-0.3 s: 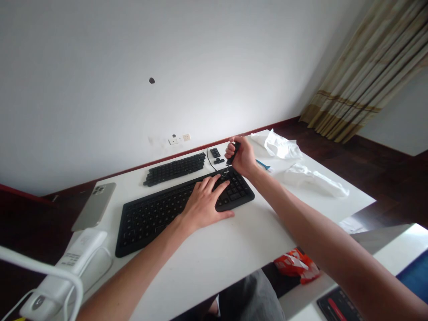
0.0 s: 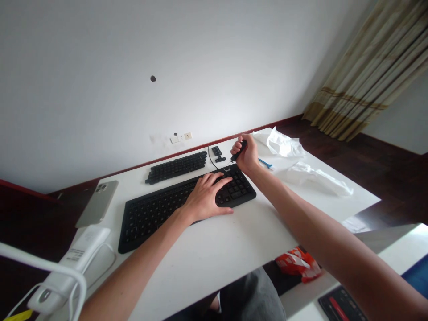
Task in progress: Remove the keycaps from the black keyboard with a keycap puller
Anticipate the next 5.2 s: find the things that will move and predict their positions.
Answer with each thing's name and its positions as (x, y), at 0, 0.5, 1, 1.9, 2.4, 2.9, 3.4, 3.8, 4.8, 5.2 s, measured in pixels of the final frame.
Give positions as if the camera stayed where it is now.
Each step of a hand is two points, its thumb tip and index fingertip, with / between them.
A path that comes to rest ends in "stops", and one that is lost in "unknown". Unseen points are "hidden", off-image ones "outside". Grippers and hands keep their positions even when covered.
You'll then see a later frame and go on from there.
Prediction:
black keycap puller: (239, 150) (234, 154) (228, 153) (224, 156) (231, 155) (229, 155) (236, 151) (237, 150) (235, 152) (227, 156)
left hand: (231, 211)/(232, 179) (231, 210)/(232, 182) (232, 208)/(236, 185) (232, 208)/(235, 185) (231, 208)/(236, 185) (231, 208)/(235, 185) (232, 208)/(235, 186) (233, 207)/(236, 182) (238, 205)/(241, 182) (239, 205)/(241, 181)
right hand: (241, 131)/(242, 142) (233, 136)/(237, 146) (224, 138)/(226, 151) (218, 144)/(225, 158) (223, 139)/(233, 154) (222, 140)/(231, 153) (229, 133)/(237, 148) (232, 132)/(239, 148) (227, 136)/(236, 150) (216, 149)/(229, 157)

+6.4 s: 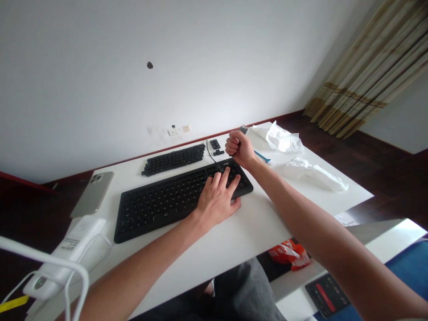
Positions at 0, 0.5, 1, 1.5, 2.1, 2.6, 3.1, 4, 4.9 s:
black keycap puller: (239, 142) (242, 141) (243, 140) (241, 143) (233, 145) (237, 145) (242, 142) (248, 138) (248, 141)
left hand: (237, 196)/(239, 176) (238, 196)/(242, 174) (238, 197)/(241, 175) (238, 198)/(241, 174) (240, 197)/(242, 177) (240, 196)/(242, 178) (241, 196)/(242, 178) (243, 196)/(247, 172) (244, 197)/(245, 175)
right hand: (229, 133)/(240, 142) (231, 129)/(244, 139) (232, 130)/(244, 139) (230, 132)/(242, 140) (220, 141)/(235, 146) (224, 142)/(239, 147) (232, 138)/(244, 143) (239, 125)/(250, 135) (240, 129)/(251, 138)

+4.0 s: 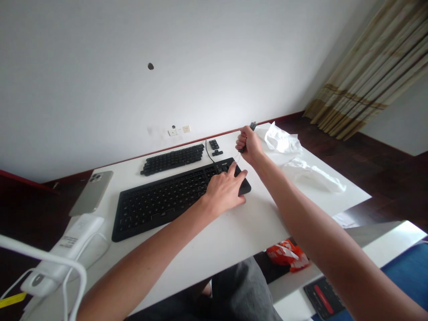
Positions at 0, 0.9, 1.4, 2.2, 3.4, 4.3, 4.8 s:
black keycap puller: (247, 138) (246, 141) (238, 141) (240, 141) (241, 143) (252, 135) (229, 146)
left hand: (241, 196)/(246, 172) (242, 197)/(243, 175) (244, 196)/(243, 176) (244, 198)/(244, 176) (248, 192)/(245, 173) (239, 193)/(244, 178) (228, 199)/(231, 183)
right hand: (238, 125)/(249, 135) (238, 130)/(249, 139) (227, 135)/(241, 140) (230, 134)/(244, 140) (231, 137)/(244, 142) (244, 120)/(254, 134) (218, 142)/(231, 148)

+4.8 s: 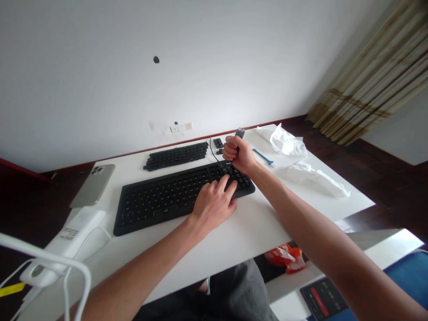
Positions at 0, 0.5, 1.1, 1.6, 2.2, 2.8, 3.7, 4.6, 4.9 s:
black keycap puller: (236, 145) (232, 149) (232, 148) (233, 147) (233, 149) (232, 148) (250, 135) (246, 166) (246, 166)
left hand: (232, 198)/(235, 182) (232, 198)/(236, 183) (232, 198)/(232, 177) (231, 198)/(234, 179) (232, 199)/(235, 180) (232, 198)/(235, 180) (235, 185)/(233, 170) (247, 211)/(248, 211) (246, 212)/(247, 212)
right hand: (226, 140)/(238, 147) (222, 143)/(235, 150) (220, 143)/(234, 148) (222, 141)/(236, 147) (223, 140)/(236, 147) (220, 142)/(234, 150) (242, 119)/(249, 134) (225, 170)/(225, 167) (225, 159)/(226, 159)

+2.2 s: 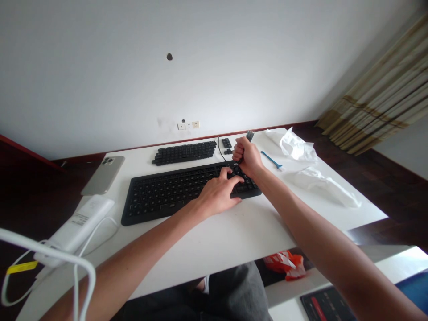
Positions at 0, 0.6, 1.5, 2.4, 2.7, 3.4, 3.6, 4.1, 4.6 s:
black keycap puller: (244, 149) (243, 149) (262, 137) (254, 167) stops
black keycap: hidden hidden hidden (233, 167) (233, 158) (237, 141) (237, 142) (234, 137) (231, 139)
left hand: (238, 199)/(242, 180) (238, 199)/(243, 181) (242, 186)/(242, 170) (253, 213)/(254, 213) stops
right hand: (234, 139)/(246, 148) (231, 141)/(244, 150) (255, 120)/(261, 136) (233, 170)/(233, 167) (234, 159)/(235, 159) (237, 142)/(239, 143) (238, 143)/(237, 141) (235, 141)/(232, 139) (239, 144)/(237, 140)

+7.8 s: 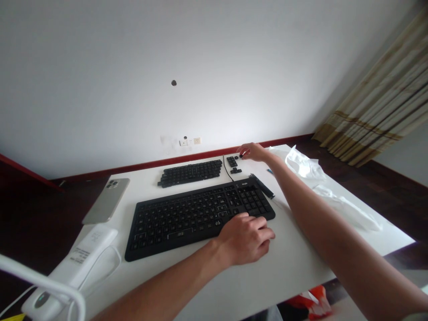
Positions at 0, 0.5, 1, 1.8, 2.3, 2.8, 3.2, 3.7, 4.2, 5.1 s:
black keycap: hidden hidden hidden hidden (249, 186) (254, 165) (246, 156) (245, 155) stops
right hand: (242, 158)/(237, 154) (242, 159)/(236, 154) (241, 159)/(236, 154) (247, 177)/(242, 172) (253, 188)/(248, 186) (254, 165)/(253, 164) (248, 159)/(246, 157) (248, 157)/(245, 155) (248, 158)/(245, 157) (247, 159)/(242, 154)

